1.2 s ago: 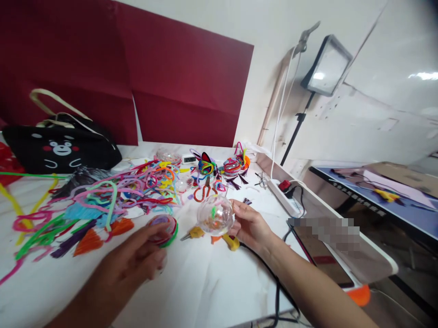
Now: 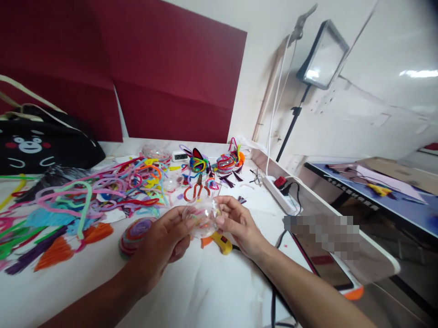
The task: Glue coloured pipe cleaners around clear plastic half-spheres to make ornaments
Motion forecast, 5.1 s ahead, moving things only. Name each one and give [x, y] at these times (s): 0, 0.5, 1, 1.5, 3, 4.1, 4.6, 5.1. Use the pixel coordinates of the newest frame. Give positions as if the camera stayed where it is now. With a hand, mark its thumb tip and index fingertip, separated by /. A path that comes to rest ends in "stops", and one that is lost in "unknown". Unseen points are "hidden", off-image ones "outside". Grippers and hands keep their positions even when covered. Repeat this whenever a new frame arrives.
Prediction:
left hand: [200, 217]/[198, 220] [192, 211]/[189, 223] [192, 212]/[185, 225] [191, 213]/[185, 227] [192, 228]/[192, 235] stops
right hand: [216, 221]/[214, 204] [208, 226]/[216, 205] [218, 216]/[218, 221] [224, 216]/[222, 224] [220, 215]/[216, 202] [221, 217]/[223, 217] stops

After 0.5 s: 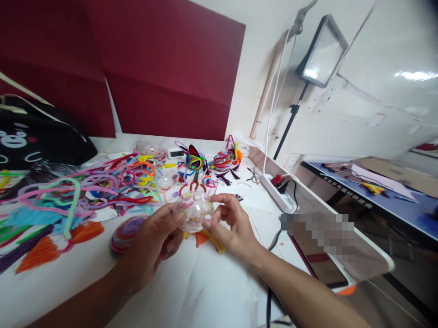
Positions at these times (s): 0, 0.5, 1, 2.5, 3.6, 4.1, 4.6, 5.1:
left hand: [186, 209]/[183, 221] [185, 211]/[179, 224] [184, 211]/[179, 225] [185, 226]/[186, 234] [188, 229]/[185, 238] [189, 232]/[187, 236] [187, 230]/[184, 236] [188, 228]/[185, 237]
right hand: [203, 225]/[211, 203] [213, 214]/[213, 219] [219, 215]/[217, 222] [215, 213]/[211, 200] [215, 215]/[218, 215] [215, 217]/[220, 217] [214, 215]/[218, 214] [216, 212]/[219, 216]

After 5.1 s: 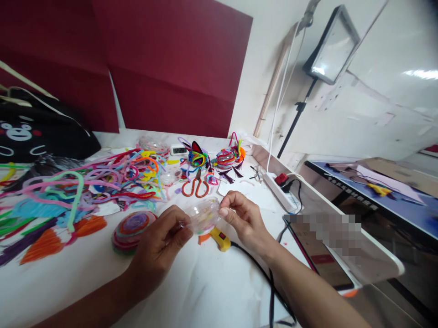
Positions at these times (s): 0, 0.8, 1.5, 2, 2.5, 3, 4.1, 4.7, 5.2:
clear plastic half-sphere: [203, 216] [202, 211] [206, 220] [206, 221] [205, 221] [202, 217] [205, 222] [211, 227] [211, 239]
clear plastic half-sphere with green speck: [201, 218] [200, 212] [205, 221] [204, 223] [203, 222] [200, 219] [201, 222] [205, 227] [195, 235]
left hand: [191, 225]/[188, 234] [188, 216]/[184, 227] [192, 224]/[186, 234] [192, 222]/[186, 231] [192, 222]/[187, 231] [189, 217]/[183, 227] [189, 214]/[185, 232] [198, 234]/[198, 199] [191, 243]/[200, 206]
right hand: [220, 210]/[222, 213] [223, 206]/[227, 205] [224, 206]/[223, 214] [225, 210]/[224, 218] [225, 208]/[224, 215] [217, 216]/[220, 222] [199, 241]/[209, 203] [194, 263]/[212, 205] [198, 274]/[212, 211]

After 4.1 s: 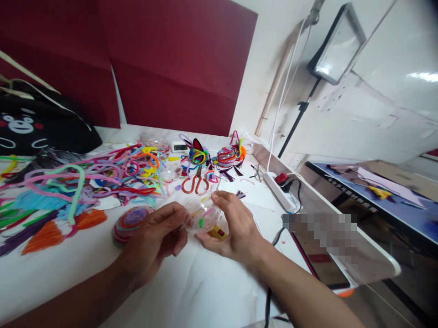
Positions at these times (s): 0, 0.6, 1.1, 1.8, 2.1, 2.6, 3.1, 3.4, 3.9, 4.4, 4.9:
clear plastic half-sphere: [204, 218] [210, 223] [210, 234] [223, 195] [223, 193] [225, 194] [221, 198] [218, 194] [222, 199] [215, 237] [213, 230]
clear plastic half-sphere with green speck: [201, 218] [204, 223] [194, 230] [179, 209] [182, 208] [180, 214] [178, 213] [175, 210] [178, 209] [188, 215] [184, 213]
left hand: [189, 210]/[184, 227] [197, 229]/[198, 195] [190, 237]/[200, 202] [174, 194]/[194, 194] [173, 190]/[196, 189] [180, 198]/[186, 195] [186, 213]/[184, 201] [186, 213]/[182, 202] [178, 200]/[180, 198] [189, 211]/[195, 209] [187, 210]/[193, 209]
right hand: [198, 236]/[209, 199] [193, 258]/[212, 200] [196, 268]/[212, 206] [225, 207]/[231, 177] [232, 203]/[227, 175] [239, 198]/[231, 173] [225, 191]/[220, 178] [221, 180]/[219, 176] [219, 183]/[225, 182] [199, 215]/[204, 206] [197, 210]/[203, 212]

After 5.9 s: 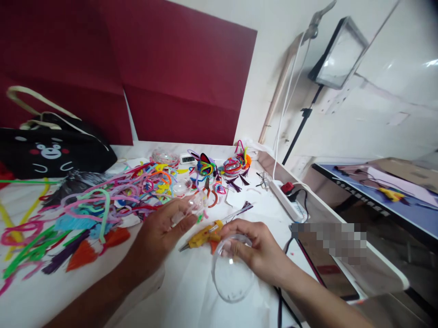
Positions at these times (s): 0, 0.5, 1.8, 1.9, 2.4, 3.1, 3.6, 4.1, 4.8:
clear plastic half-sphere: [233, 269] [225, 281] [225, 270] [225, 269] [223, 267] [229, 229] [212, 232] [207, 237] [203, 251]
clear plastic half-sphere with green speck: [190, 212] [183, 164] [186, 179] [187, 169] [185, 164] [186, 169] stops
left hand: [196, 216]/[193, 219] [190, 165]/[183, 168] [190, 180]/[192, 177] [191, 169]/[191, 165] [188, 164]/[189, 158] [225, 243]/[228, 223] [200, 216]/[204, 231] [197, 231]/[200, 234] [195, 259]/[202, 241]
right hand: [222, 243]/[218, 241] [217, 262]/[208, 262] [219, 269]/[208, 263] [219, 268]/[208, 263] [219, 269]/[207, 265] [232, 218]/[228, 214] [222, 235]/[220, 246] [218, 230]/[214, 229] [222, 263]/[211, 238]

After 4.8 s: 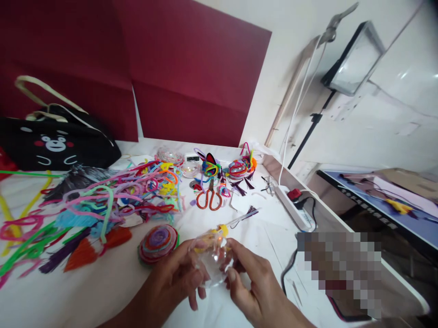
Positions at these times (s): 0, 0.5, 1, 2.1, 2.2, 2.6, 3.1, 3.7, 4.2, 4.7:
clear plastic half-sphere: [211, 260] [209, 266] [206, 261] [199, 259] [200, 259] [197, 258] [199, 259] [198, 258] [196, 256] [195, 252]
left hand: [203, 269]/[209, 247] [195, 274]/[206, 245] [196, 278]/[204, 249] [188, 268]/[196, 248] [188, 267]/[196, 247] [186, 266]/[196, 246] [188, 273]/[195, 246] [184, 276]/[190, 246] [184, 275]/[188, 249] [177, 271]/[184, 272]
right hand: [230, 273]/[219, 246] [227, 275]/[220, 244] [225, 269]/[216, 246] [222, 268]/[213, 241] [221, 268]/[214, 241] [218, 267]/[209, 237] [223, 265]/[209, 250] [222, 260]/[209, 246] [219, 261]/[210, 234] [224, 258]/[216, 243]

